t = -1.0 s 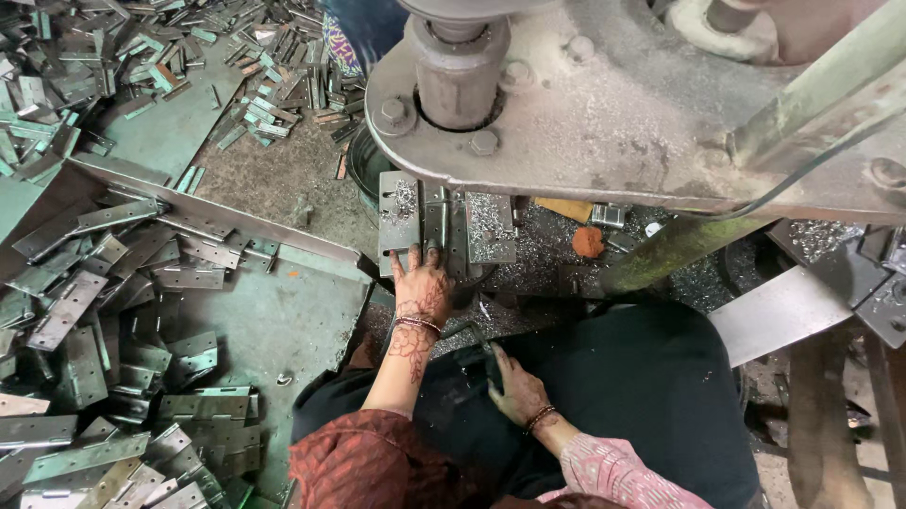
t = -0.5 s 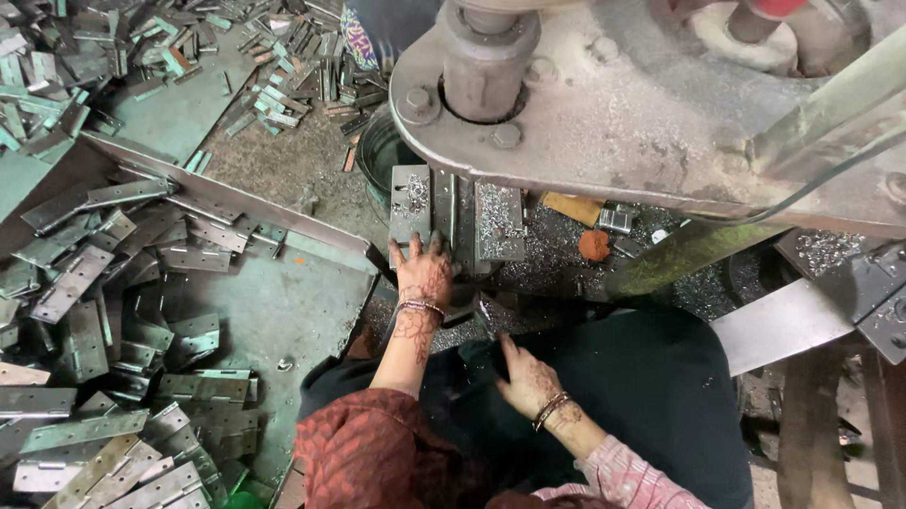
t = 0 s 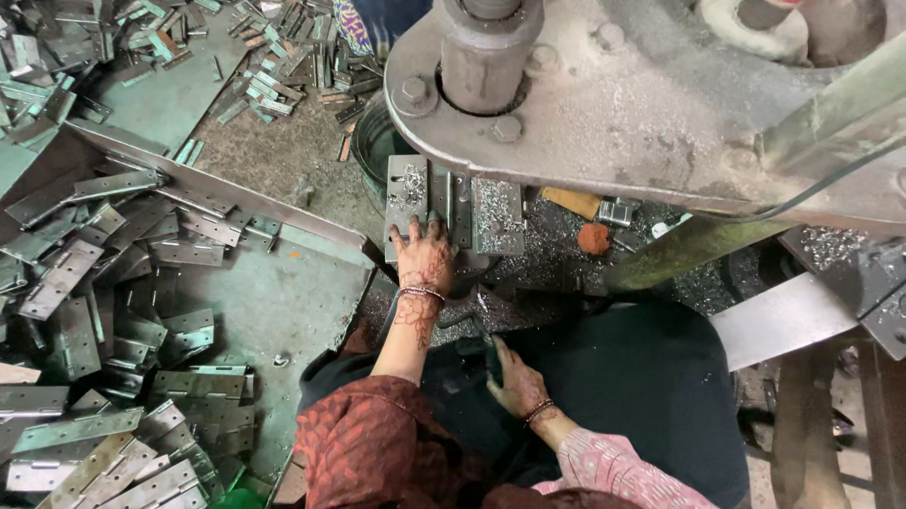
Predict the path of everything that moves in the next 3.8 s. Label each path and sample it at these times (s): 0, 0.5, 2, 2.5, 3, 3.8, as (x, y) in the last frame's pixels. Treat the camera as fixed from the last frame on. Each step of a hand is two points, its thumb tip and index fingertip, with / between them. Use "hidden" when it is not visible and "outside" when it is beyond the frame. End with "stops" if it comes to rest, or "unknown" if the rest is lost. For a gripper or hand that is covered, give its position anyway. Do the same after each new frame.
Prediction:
black-handled metal machine lever: (493, 359) (494, 362) (491, 360) (476, 346) (498, 351) (536, 315)
left hand: (453, 253)/(445, 238) (450, 235)/(450, 229) (443, 238)/(432, 213) (436, 280)/(426, 268) (444, 297)/(429, 272) (499, 291)/(486, 275)
right hand: (489, 382)/(498, 337) (496, 389)/(501, 338) (491, 389)/(498, 342) (477, 382)/(484, 329) (493, 373)/(498, 326) (549, 308)/(529, 305)

